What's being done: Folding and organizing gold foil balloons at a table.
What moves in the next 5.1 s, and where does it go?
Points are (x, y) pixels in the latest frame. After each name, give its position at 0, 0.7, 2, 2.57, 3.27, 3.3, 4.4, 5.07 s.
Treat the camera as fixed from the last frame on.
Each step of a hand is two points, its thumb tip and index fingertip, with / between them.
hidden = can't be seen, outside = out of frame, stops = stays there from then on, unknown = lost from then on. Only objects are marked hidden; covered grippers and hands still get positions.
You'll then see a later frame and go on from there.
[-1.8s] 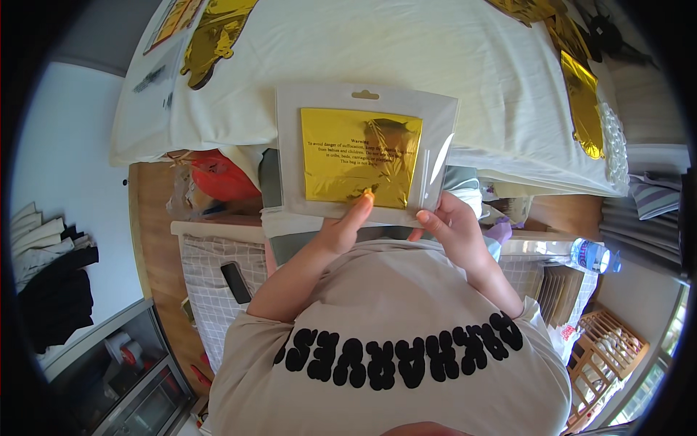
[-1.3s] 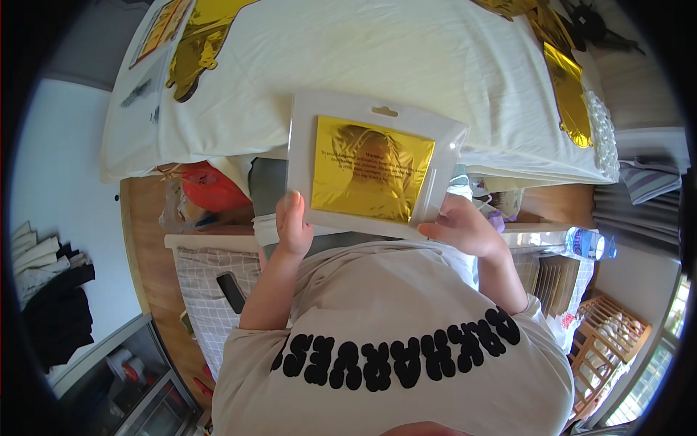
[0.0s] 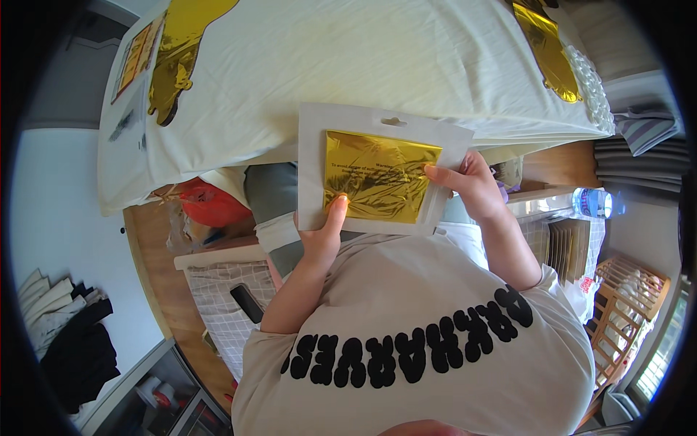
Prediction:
gold foil balloon in clear retail bag: (380, 174) (404, 203) (595, 262) (577, 259) (571, 246) (571, 247) (575, 249) hidden
left hand: (339, 198)/(330, 185) (379, 224)/(377, 218) (379, 221)/(394, 206) (373, 219)/(387, 211) (382, 216)/(393, 208) (384, 216)/(395, 209) (381, 206)/(391, 201) (384, 208)/(393, 203)
right hand: (428, 171)/(423, 165) (447, 173)/(461, 137) (603, 271)/(609, 274) (578, 263)/(584, 266) (563, 259)/(567, 259) (563, 258)/(566, 259) (567, 247)/(567, 260) (564, 285)/(560, 278)

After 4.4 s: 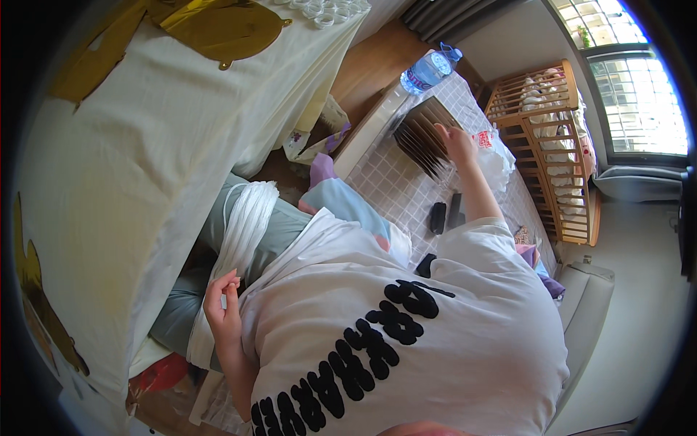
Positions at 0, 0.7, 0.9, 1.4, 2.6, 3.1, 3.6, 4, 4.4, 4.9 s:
thin clear plastic strip: hidden hidden hidden hidden hidden hidden (203, 270) (207, 269) (210, 245) (222, 251)
left hand: (230, 284)/(233, 273) (233, 282)/(236, 271) (239, 280)/(241, 269) (241, 272)/(243, 261) (242, 275)/(245, 263) (256, 266)/(258, 253) (258, 299)/(238, 289) (285, 304)/(264, 286) (219, 311)/(197, 302) (259, 277)/(255, 251)
right hand: (434, 132)/(446, 141) (467, 155)/(459, 152) (465, 148)/(457, 144) (423, 134)/(431, 120) (443, 116)/(447, 108) (348, 139)/(338, 113) (228, 310)/(198, 306) (230, 304)/(201, 306) (226, 290)/(190, 289) (243, 302)/(198, 305)

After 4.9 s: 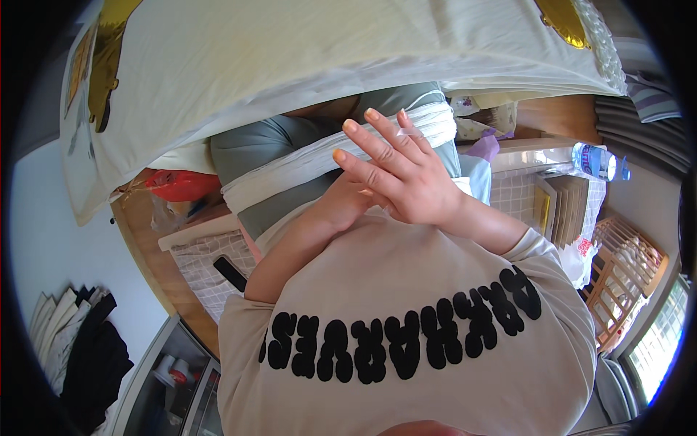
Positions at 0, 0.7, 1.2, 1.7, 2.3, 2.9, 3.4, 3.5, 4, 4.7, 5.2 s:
thin clear plastic strip: (407, 132) (408, 140) (398, 140) (399, 141) (364, 154) (334, 166) (302, 172) (294, 177) (252, 186) (184, 199) (190, 201)
left hand: (395, 182)/(408, 158) (389, 188)/(406, 163) (372, 187)/(380, 169) (376, 192)/(377, 160) (377, 183)/(369, 157) (316, 173)/(315, 168) (281, 187)/(283, 179) (276, 190)/(278, 183) (236, 202)/(233, 192) (193, 196)/(184, 186) (187, 215)/(187, 212)
right hand: (367, 191)/(336, 154) (368, 198)/(334, 167) (355, 194)/(319, 169) (353, 196)/(322, 167) (361, 190)/(343, 147) (363, 177)/(351, 161) (336, 185)/(320, 172) (330, 190)/(313, 178) (282, 182)/(271, 179) (179, 201)/(173, 198) (188, 192)/(185, 189)

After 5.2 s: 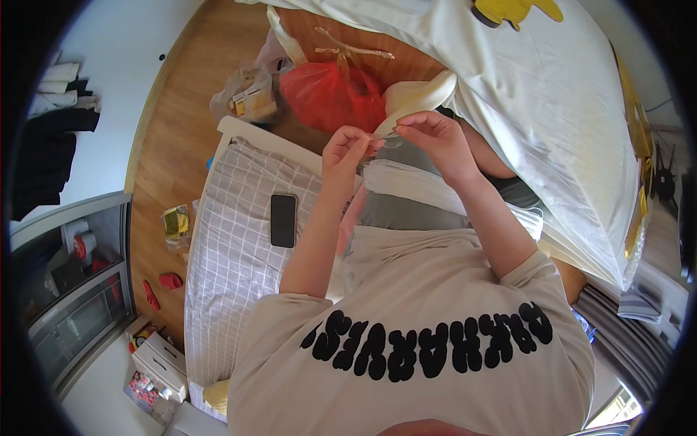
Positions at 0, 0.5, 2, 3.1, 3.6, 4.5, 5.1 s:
thin clear plastic strip: (388, 135) (386, 133) (349, 106) hidden hidden hidden hidden
left hand: (362, 139)/(365, 137) (363, 128)/(366, 126) (344, 116)/(340, 114) (345, 122)/(334, 100) (367, 94)/(362, 91) (336, 84)/(334, 78) (325, 90)/(326, 87)
right hand: (403, 130)/(400, 123) (405, 132)/(401, 127) (374, 108)/(356, 85) (354, 110)/(342, 89) (351, 118)/(347, 108) (484, 183)/(508, 148) (602, 177)/(636, 162)

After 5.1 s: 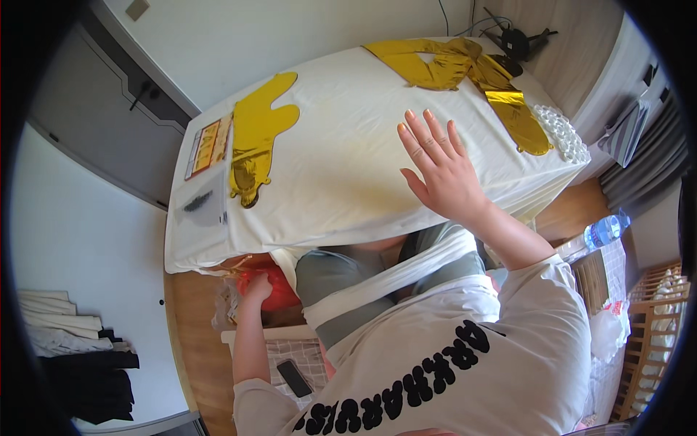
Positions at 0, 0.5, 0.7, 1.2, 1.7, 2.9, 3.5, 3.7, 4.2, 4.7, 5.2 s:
left hand: (266, 281)/(266, 277) (266, 278)/(262, 272) (271, 275)/(267, 271) (272, 281)/(269, 276) (314, 240)/(323, 232) (384, 112)/(389, 136) (383, 112)/(389, 134) (383, 112)/(389, 134) (385, 113)/(390, 133) (386, 116)/(388, 138) (387, 118)/(388, 139)
right hand: (407, 172)/(399, 126) (420, 102)/(418, 60) (406, 80)/(412, 38) unknown

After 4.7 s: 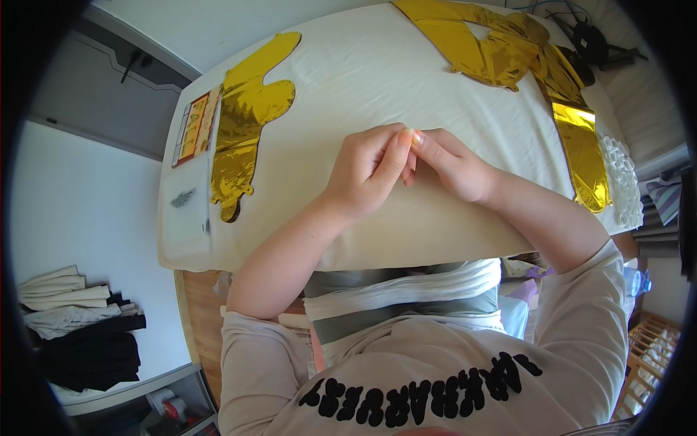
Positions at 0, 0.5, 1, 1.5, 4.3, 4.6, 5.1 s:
left hand: (408, 133)/(407, 163) (409, 138)/(407, 165) (404, 131)/(403, 158) (347, 108)/(345, 151) (357, 128)/(362, 154) stops
right hand: (409, 131)/(405, 173) (412, 131)/(401, 177) (408, 133)/(396, 174) (433, 125)/(471, 162) (433, 138)/(467, 167) stops

